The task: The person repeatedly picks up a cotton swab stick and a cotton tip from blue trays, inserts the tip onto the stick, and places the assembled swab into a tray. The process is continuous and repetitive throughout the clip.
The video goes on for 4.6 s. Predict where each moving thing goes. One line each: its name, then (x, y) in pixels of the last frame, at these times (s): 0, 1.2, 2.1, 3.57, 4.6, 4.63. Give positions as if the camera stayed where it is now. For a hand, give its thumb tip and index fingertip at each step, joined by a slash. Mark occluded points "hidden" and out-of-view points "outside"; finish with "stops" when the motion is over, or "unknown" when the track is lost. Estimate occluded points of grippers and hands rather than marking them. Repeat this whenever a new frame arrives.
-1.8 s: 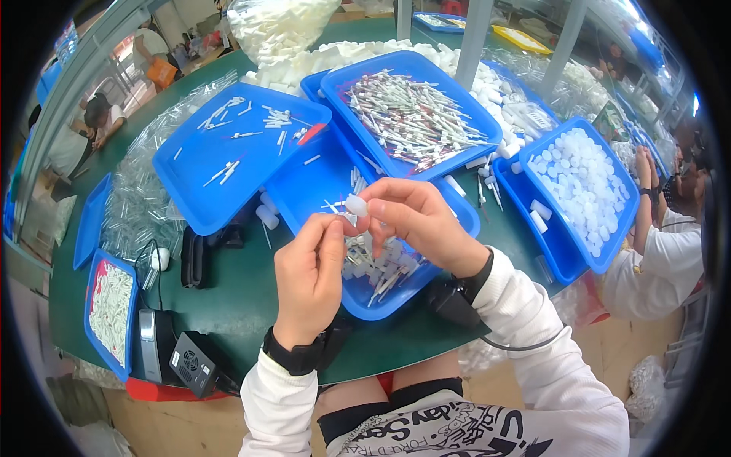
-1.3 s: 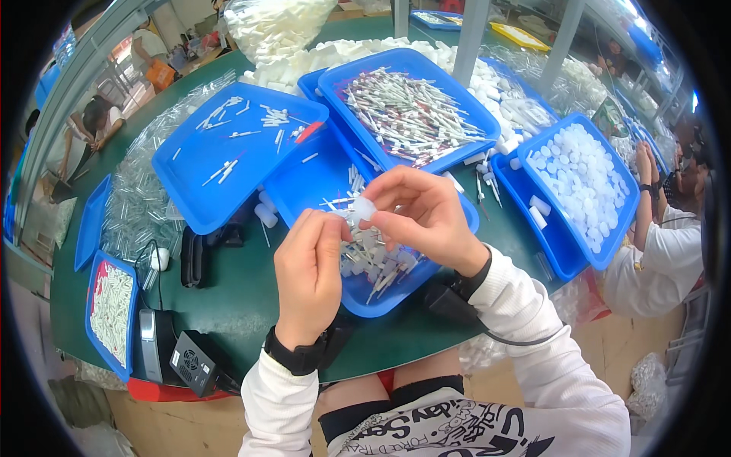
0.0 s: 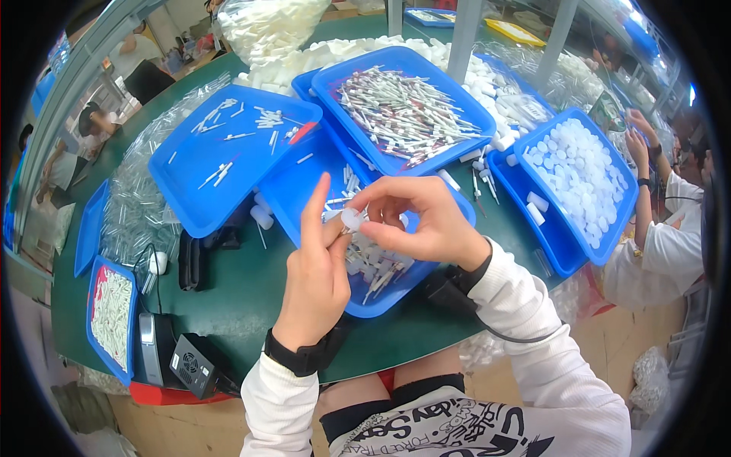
thin white stick: (342, 232) (342, 229) (325, 226) hidden hidden hidden
left hand: (339, 234)/(326, 182) (335, 231)/(337, 223) (334, 227)/(334, 218) (325, 216)/(345, 199) (349, 233)/(355, 225) (350, 234)/(354, 226)

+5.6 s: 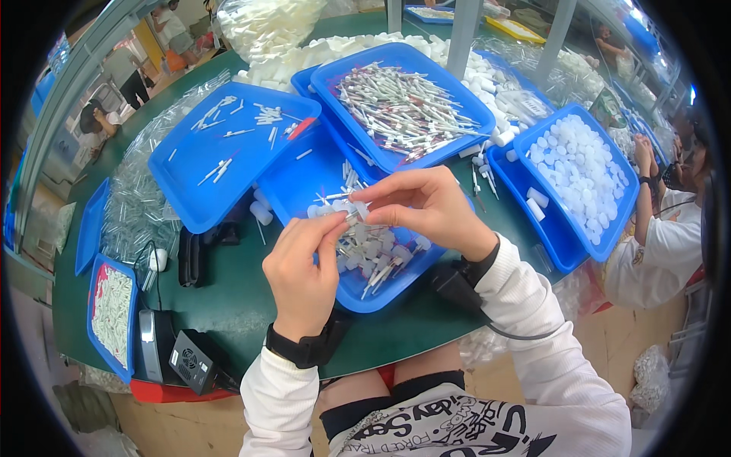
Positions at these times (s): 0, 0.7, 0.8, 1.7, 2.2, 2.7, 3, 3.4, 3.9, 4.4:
thin white stick: hidden hidden hidden (341, 228) (338, 222) (335, 217) (334, 214) (336, 215) (338, 219) (344, 218)
translucent white round cap: hidden hidden hidden hidden hidden (478, 125) (362, 169) (359, 198) (355, 206) (358, 212)
left hand: (333, 225)/(337, 216) (337, 227)/(339, 216) (348, 224)/(349, 213) (325, 216)/(344, 202) (323, 214)/(343, 194) (341, 224)/(349, 217) (328, 215)/(337, 210) (335, 221)/(337, 212) (338, 223)/(338, 213) (335, 228)/(342, 216)
right hand: (373, 219)/(358, 197) (399, 154)/(392, 143) (414, 120)/(414, 115) (372, 247)/(374, 230) (531, 158)/(540, 152) (482, 134)/(486, 122) (370, 166)/(352, 161) (368, 203)/(349, 187) (365, 214)/(347, 195) (367, 230)/(353, 200)

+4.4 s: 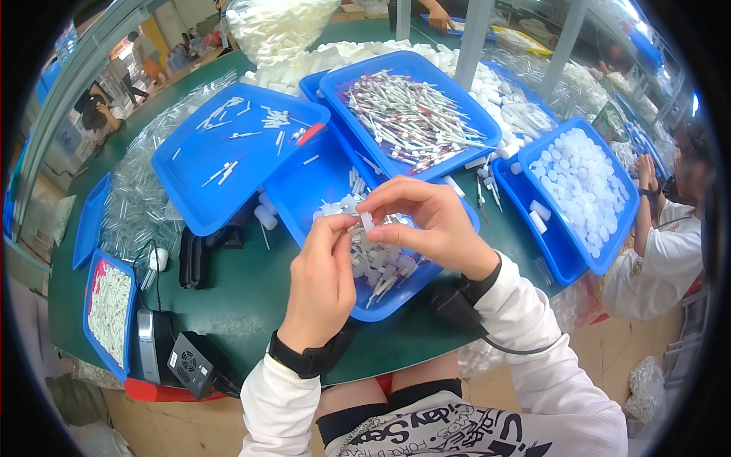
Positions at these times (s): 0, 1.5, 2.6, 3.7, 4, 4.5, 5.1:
thin white stick: hidden hidden (360, 235) (345, 222) (341, 219) (354, 227) (356, 236)
translucent white round cap: hidden hidden hidden (395, 172) (367, 204) (368, 224) (371, 231)
left hand: (343, 236)/(350, 224) (343, 231)/(345, 224) (340, 223)/(350, 206) (332, 225)/(334, 223) (337, 226)/(339, 221) (351, 237)/(353, 228) (354, 248)/(359, 234)
right hand: (375, 239)/(363, 209) (384, 186)/(378, 178) (362, 248)/(365, 233) (412, 178)/(399, 154) (368, 223)/(367, 196) (374, 240)/(374, 217) (376, 249)/(372, 223)

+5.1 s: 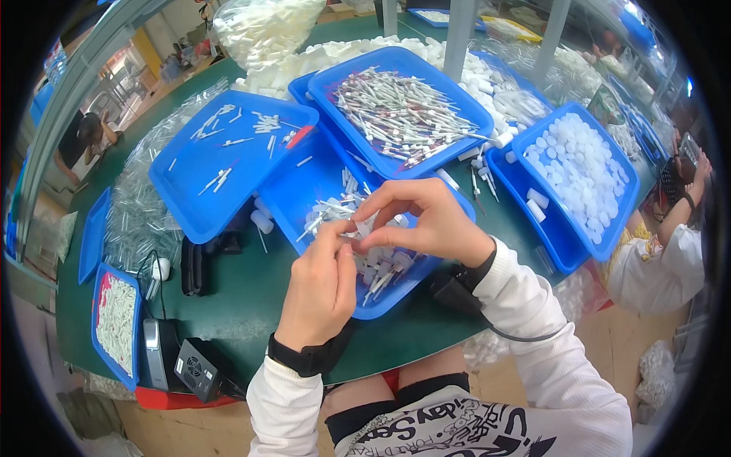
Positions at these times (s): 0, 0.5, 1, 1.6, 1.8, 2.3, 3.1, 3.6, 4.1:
thin white stick: hidden hidden hidden hidden (494, 111) (346, 244) (345, 231) (345, 224) (347, 232)
translucent white round cap: hidden hidden hidden hidden hidden hidden (413, 161) (358, 201) (354, 223)
left hand: (348, 247)/(352, 234) (343, 236)/(345, 226) (341, 240)/(349, 232) (337, 231)/(331, 216) (327, 222)/(312, 200) (337, 244)/(361, 239) (323, 232)/(336, 234) (342, 234)/(353, 229) (344, 240)/(347, 230)
right hand: (370, 247)/(365, 221) (372, 237)/(359, 207) (370, 245)/(360, 221) (458, 136)/(460, 133) (474, 114)/(474, 109) (488, 175)/(492, 152) (420, 175)/(410, 148) (368, 204)/(348, 183) (360, 238)/(350, 206)

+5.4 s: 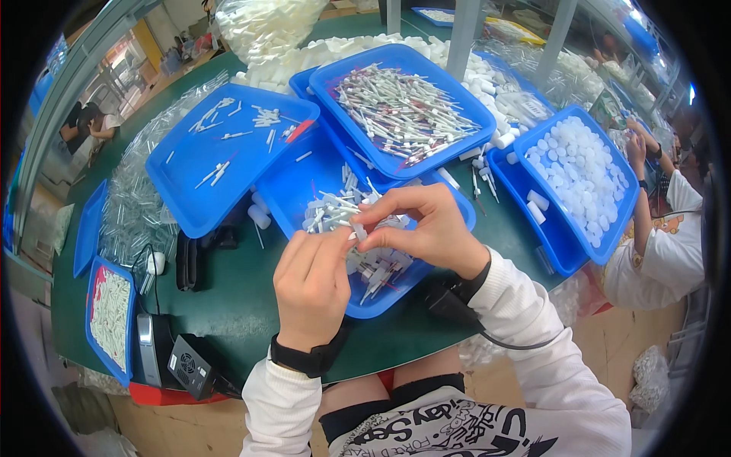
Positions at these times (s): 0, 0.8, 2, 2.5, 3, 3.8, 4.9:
thin white stick: hidden (438, 107) hidden (335, 224) (346, 231) (344, 236) (352, 237)
translucent white round cap: hidden hidden (552, 136) (355, 211) (358, 221) (354, 230) (363, 232)
left hand: (338, 245)/(345, 231) (319, 222)/(311, 196) (337, 233)/(346, 228) (334, 229)/(339, 224) (341, 236)/(342, 227) (344, 239)/(343, 230) (338, 245)/(345, 236)
right hand: (365, 245)/(362, 224) (424, 105)/(426, 103) (545, 139)/(551, 125) (363, 224)/(345, 200) (369, 237)/(352, 210) (366, 246)/(353, 218) (371, 247)/(360, 223)

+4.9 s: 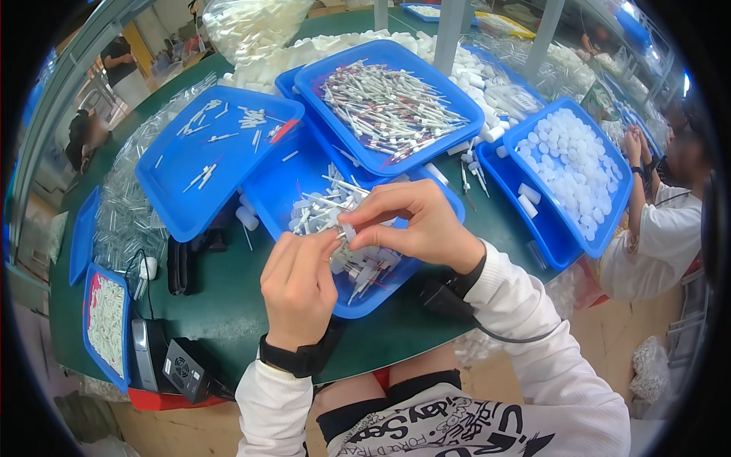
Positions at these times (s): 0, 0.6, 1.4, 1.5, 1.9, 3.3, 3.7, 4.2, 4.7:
white stick with round cap: (477, 174) (477, 174) (482, 165) (431, 201) (335, 263) hidden hidden hidden hidden
white stick with round cap: hidden hidden hidden hidden hidden (467, 156) (469, 150) (441, 150) (360, 218)
left hand: (325, 245)/(331, 236) (326, 238)/(330, 232) (315, 236)/(313, 212) (324, 240)/(323, 215) (333, 258)/(345, 233) (322, 234)/(326, 215) (313, 231)/(325, 206) (313, 227)/(314, 214) (347, 244)/(342, 219)
right hand: (357, 246)/(346, 222) (362, 242)/(347, 210) (492, 189)/(493, 185) (454, 221)/(448, 221) (364, 258)/(359, 260) (477, 158)/(468, 150) (471, 154)/(469, 145) (470, 131)/(443, 130) (378, 205)/(356, 204)

